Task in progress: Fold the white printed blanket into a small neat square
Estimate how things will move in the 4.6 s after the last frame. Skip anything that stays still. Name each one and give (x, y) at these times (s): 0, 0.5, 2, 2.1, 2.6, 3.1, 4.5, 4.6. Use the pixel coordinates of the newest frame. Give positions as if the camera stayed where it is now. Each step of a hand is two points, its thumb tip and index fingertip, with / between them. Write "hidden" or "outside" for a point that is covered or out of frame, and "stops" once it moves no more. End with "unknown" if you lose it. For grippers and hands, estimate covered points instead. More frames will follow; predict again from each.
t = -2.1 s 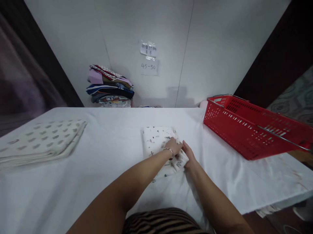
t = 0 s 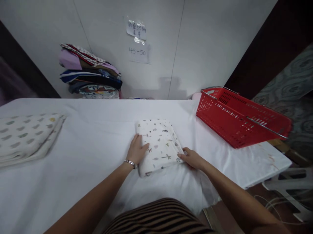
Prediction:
white blanket with small animal and tree prints: (159, 146) (155, 145) (133, 153) (133, 153) (135, 148) (125, 146) (121, 147) (121, 146)
left hand: (148, 144)/(142, 136) (140, 145)/(135, 136) (127, 152)/(121, 142) (128, 152)/(122, 142) (111, 151)/(104, 147) (100, 137)/(97, 132) (153, 143)/(153, 146) (154, 143)/(153, 146)
right hand: (178, 153)/(180, 153) (172, 159)/(174, 158) (131, 125)/(132, 117) (129, 129)/(130, 121) (148, 124)/(149, 121) (154, 133)/(154, 135) (156, 144)/(157, 146) (157, 144)/(158, 145)

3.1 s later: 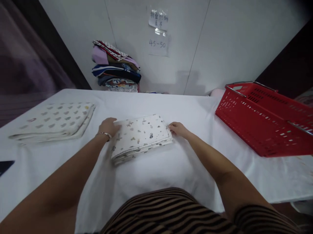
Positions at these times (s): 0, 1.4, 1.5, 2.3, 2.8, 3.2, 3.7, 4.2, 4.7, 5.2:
left hand: (120, 125)/(118, 120) (167, 136)/(167, 139) (167, 137)/(167, 140) (168, 136)/(166, 138) (168, 139)/(168, 140) (167, 136)/(166, 136) (167, 137)/(167, 136) (168, 138)/(167, 136) (166, 135)/(165, 134) (169, 138)/(168, 137)
right hand: (168, 128)/(168, 129) (170, 138)/(171, 140) (171, 138)/(172, 140) (172, 137)/(175, 142) (172, 139)/(173, 141) (175, 136)/(175, 137) (171, 139)/(174, 141) (173, 135)/(175, 139) (170, 141)/(174, 146) (173, 137)/(176, 140)

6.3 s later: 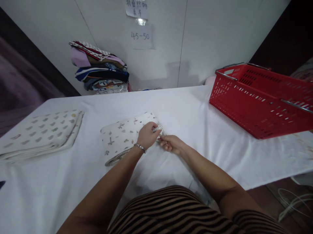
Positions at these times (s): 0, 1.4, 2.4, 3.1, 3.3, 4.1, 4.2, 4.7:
white blanket with small animal and tree prints: (127, 136) (127, 136) (130, 137) (133, 136) stops
left hand: (159, 130)/(157, 128) (158, 129)/(156, 128) (162, 136)/(163, 134) (150, 147)/(153, 140) (132, 156)/(133, 148) (114, 161)/(114, 157) (115, 161)/(115, 156) (109, 161)/(111, 158)
right hand: (161, 136)/(159, 140) (162, 135)/(161, 131) (164, 129)/(166, 128) (163, 130)/(165, 128) (163, 130)/(165, 128) (163, 129)/(164, 129) (163, 129)/(164, 129) (162, 132)/(163, 129)

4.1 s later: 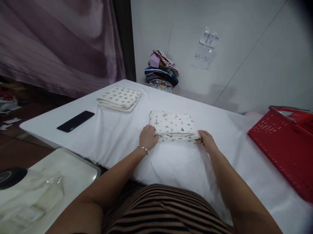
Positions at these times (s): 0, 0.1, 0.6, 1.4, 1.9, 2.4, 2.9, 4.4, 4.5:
left hand: (155, 134)/(156, 131) (156, 134)/(157, 131) (152, 132)/(153, 131) (153, 134)/(152, 133) (160, 133)/(166, 132) (160, 134)/(165, 134) (166, 133)/(168, 134) (168, 136)/(169, 136) (170, 137)/(169, 136)
right hand: (198, 131)/(198, 132) (198, 131)/(198, 132) (196, 133)/(197, 132) (195, 134)/(198, 134) (196, 133)/(197, 131) (195, 133)/(194, 129) (180, 137)/(178, 135) stops

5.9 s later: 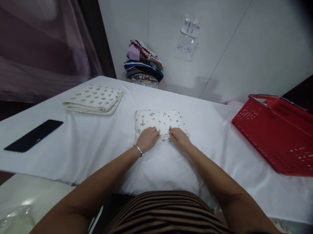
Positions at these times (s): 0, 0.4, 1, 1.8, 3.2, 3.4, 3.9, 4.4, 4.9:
left hand: (160, 136)/(158, 137) (159, 137)/(159, 138) (160, 139)/(159, 135) (163, 137)/(161, 135) (167, 135)/(165, 136) (168, 136)/(165, 137) (168, 137)/(165, 136) (166, 138)/(166, 137) (161, 139)/(162, 137)
right hand: (171, 135)/(168, 135) (173, 138)/(170, 134) (173, 139)/(171, 133) (173, 137)/(171, 134) (174, 136)/(171, 132) (175, 135)/(172, 134) (175, 137)/(172, 134) (179, 137)/(175, 134) (183, 137)/(179, 134)

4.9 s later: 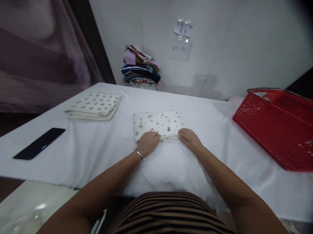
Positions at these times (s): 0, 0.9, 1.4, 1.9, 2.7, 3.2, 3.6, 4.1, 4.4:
left hand: (159, 140)/(160, 138) (140, 142)/(137, 141) (137, 144)/(137, 141) (136, 144)/(141, 140) (145, 142)/(147, 140) (145, 142)/(147, 140) (155, 135)/(157, 127) (162, 147)/(166, 132) (162, 147)/(166, 133)
right hand: (181, 137)/(177, 134) (182, 139)/(178, 135) (182, 138)/(178, 134) (182, 138)/(178, 134) (180, 135)/(177, 132) (173, 127)/(172, 124) (182, 121)/(181, 123) (179, 122)/(181, 124) (180, 123)/(181, 124)

